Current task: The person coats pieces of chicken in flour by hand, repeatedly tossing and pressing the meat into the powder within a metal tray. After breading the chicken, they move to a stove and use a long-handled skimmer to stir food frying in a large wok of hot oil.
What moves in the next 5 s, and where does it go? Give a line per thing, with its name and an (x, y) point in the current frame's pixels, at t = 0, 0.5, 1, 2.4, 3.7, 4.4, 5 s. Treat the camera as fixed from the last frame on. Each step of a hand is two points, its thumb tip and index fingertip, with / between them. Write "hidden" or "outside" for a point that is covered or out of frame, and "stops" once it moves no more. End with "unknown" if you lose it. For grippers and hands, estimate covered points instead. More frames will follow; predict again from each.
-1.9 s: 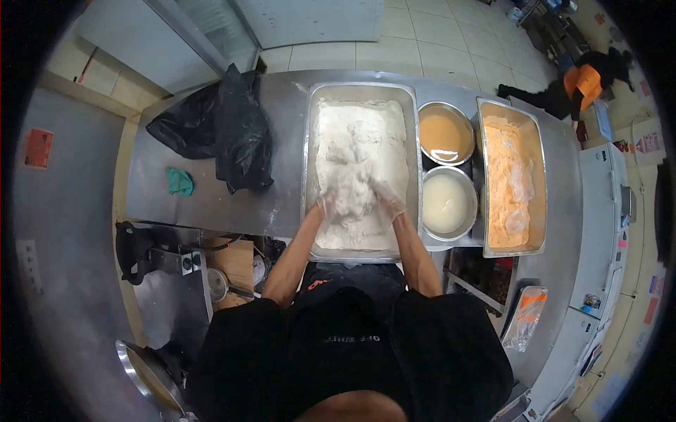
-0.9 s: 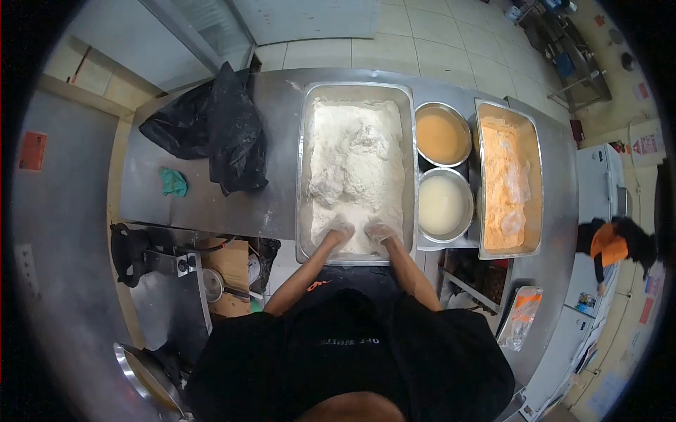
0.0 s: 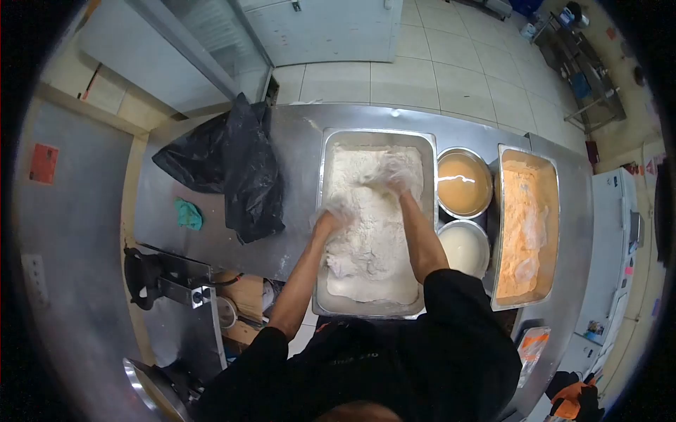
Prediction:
bunch of flour-coated chicken pieces: (357, 241) (366, 248) (370, 231) (372, 230) (365, 231) (372, 215) (366, 239)
left hand: (349, 217)/(345, 215) (353, 227)/(348, 226) (355, 233)/(348, 229) (358, 268)/(353, 258) (357, 192)/(352, 188) (354, 242)/(352, 242) (351, 242)/(357, 245)
right hand: (375, 181)/(381, 173) (385, 229)/(393, 225) (386, 247)/(384, 239) (386, 265)/(387, 261) (366, 202)/(371, 189) (396, 234)/(392, 224) (395, 245)/(390, 237)

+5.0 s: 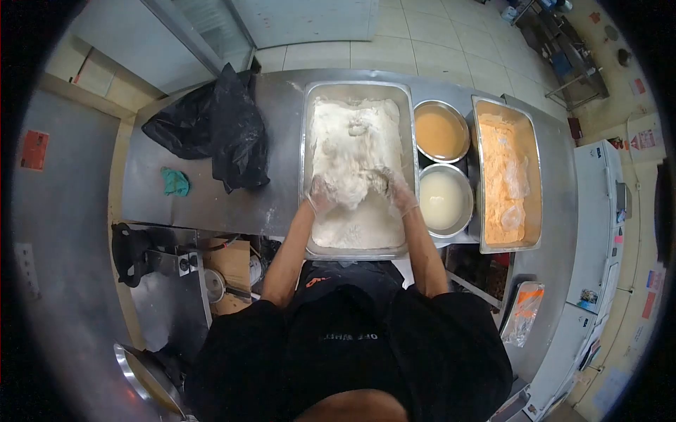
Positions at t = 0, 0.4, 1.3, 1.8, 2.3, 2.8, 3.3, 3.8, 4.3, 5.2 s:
bunch of flour-coated chicken pieces: (350, 184) (355, 195) (347, 181) (345, 183) (352, 195) (353, 188) (353, 168) (355, 179) (356, 174) (346, 182)
left hand: (334, 183)/(341, 189) (347, 214)/(351, 212) (333, 149)/(328, 150) (340, 144)/(334, 143) (340, 180)/(339, 180) (338, 186)/(335, 189) (332, 178)/(340, 185) (341, 205)/(345, 212) (341, 189)/(334, 184) (337, 145)/(331, 143)
right hand: (377, 178)/(372, 174) (373, 218)/(375, 215) (374, 153)/(375, 144) (345, 140)/(353, 124) (364, 177)/(367, 170) (372, 183)/(388, 175) (383, 174)/(378, 178) (370, 205)/(378, 193) (370, 197)/(380, 187) (354, 150)/(359, 140)

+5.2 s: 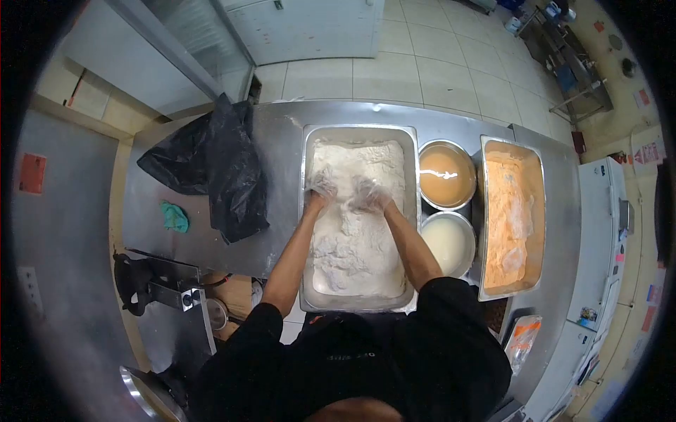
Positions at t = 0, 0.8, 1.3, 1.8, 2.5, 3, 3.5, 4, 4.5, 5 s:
bunch of flour-coated chicken pieces: (346, 232) (356, 230) (352, 237) (351, 243) (354, 226) (356, 234) (349, 227) (352, 245) (356, 238) (357, 240)
left hand: (338, 195)/(331, 190) (341, 242)/(341, 240) (343, 242)/(345, 242) (339, 261)/(341, 263) (331, 234)/(331, 233) (345, 204)/(342, 206) (336, 188)/(333, 185) (339, 224)/(340, 229) (340, 264)/(336, 261) (336, 255)/(332, 257)
right hand: (356, 198)/(360, 186) (378, 228)/(372, 220) (374, 233)/(370, 225) (370, 263)/(371, 260) (376, 240)/(382, 236) (365, 194)/(364, 190) (357, 189)/(360, 183) (367, 223)/(377, 224) (366, 252)/(387, 244) (372, 262)/(374, 247)

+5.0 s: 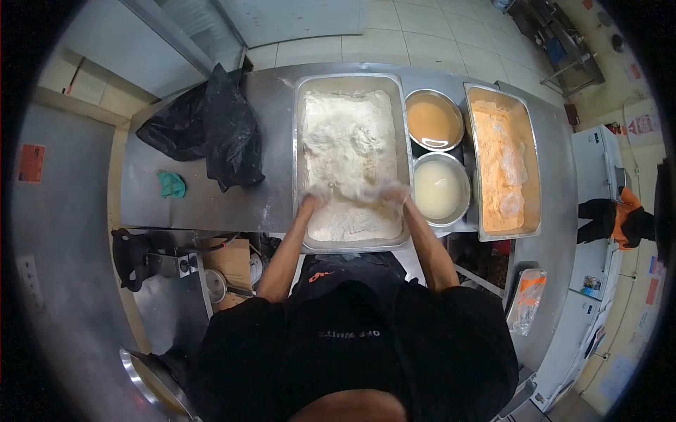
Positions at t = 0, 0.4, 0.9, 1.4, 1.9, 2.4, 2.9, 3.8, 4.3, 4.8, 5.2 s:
bunch of flour-coated chicken pieces: (351, 179) (346, 188) (348, 158) (346, 163) (343, 167) (349, 194) (351, 173) (351, 192) (349, 166) (350, 166) (346, 174)
left hand: (330, 198)/(326, 202) (332, 189)/(340, 197) (331, 195)/(331, 193) (333, 147)/(328, 147) (333, 136)/(325, 138) (338, 172)/(339, 177) (338, 199)/(335, 197) (339, 191)/(343, 198) (339, 197)/(335, 197) (336, 163)/(333, 165) (329, 140)/(326, 143)
right hand: (365, 195)/(368, 185) (355, 186)/(354, 187) (359, 193)/(362, 194) (356, 136)/(366, 121) (336, 145)/(339, 124) (353, 168)/(362, 166) (363, 183)/(379, 172) (369, 200)/(368, 197) (373, 198)/(374, 198) (361, 149)/(369, 137) (337, 145)/(343, 123)

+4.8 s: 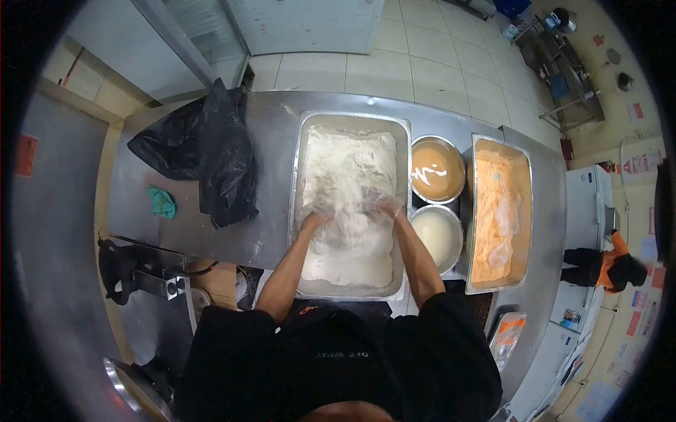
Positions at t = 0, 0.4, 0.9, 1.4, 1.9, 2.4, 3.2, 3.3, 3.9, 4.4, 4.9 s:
bunch of flour-coated chicken pieces: (348, 214) (343, 222) (342, 240) (345, 225) (349, 225) (345, 231) (341, 216) (344, 220) (341, 230) (341, 213) (341, 228)
left hand: (334, 209)/(330, 209) (329, 185)/(324, 184) (331, 220)/(331, 222) (330, 248)/(329, 246) (322, 238)/(328, 243) (322, 243)/(330, 248) (328, 184)/(320, 183) (331, 198)/(325, 198) (333, 208)/(331, 203) (328, 218)/(327, 219) (329, 246)/(333, 249)
right hand: (361, 200)/(370, 186) (338, 195)/(345, 169) (351, 220)/(363, 216) (351, 245)/(371, 236) (374, 244)/(371, 234) (368, 252)/(370, 245) (355, 192)/(364, 182) (356, 200)/(359, 192) (359, 212)/(368, 194) (362, 209)/(357, 202) (357, 244)/(350, 244)

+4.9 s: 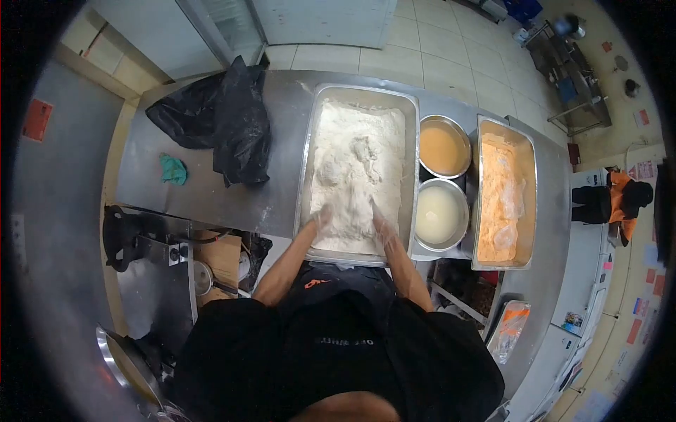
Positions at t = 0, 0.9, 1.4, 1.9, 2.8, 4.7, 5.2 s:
large steel tray of white flour: (358, 174) (358, 174) (358, 174) (358, 174) (358, 174) (358, 174) (361, 143)
bunch of flour-coated chicken pieces: (350, 192) (353, 180) (353, 176) (354, 203) (358, 193) hidden hidden
left hand: (337, 210)/(341, 215) (338, 224)/(336, 224) (336, 155)/(329, 153) (336, 202)/(333, 197) (351, 163)/(357, 150) (320, 164)/(336, 162) (307, 216)/(316, 209)
right hand: (365, 205)/(359, 207) (377, 228)/(378, 226) (370, 155)/(376, 147) (366, 195)/(368, 181) (368, 196)/(364, 181) (368, 112)/(381, 90) (368, 55)/(378, 50)

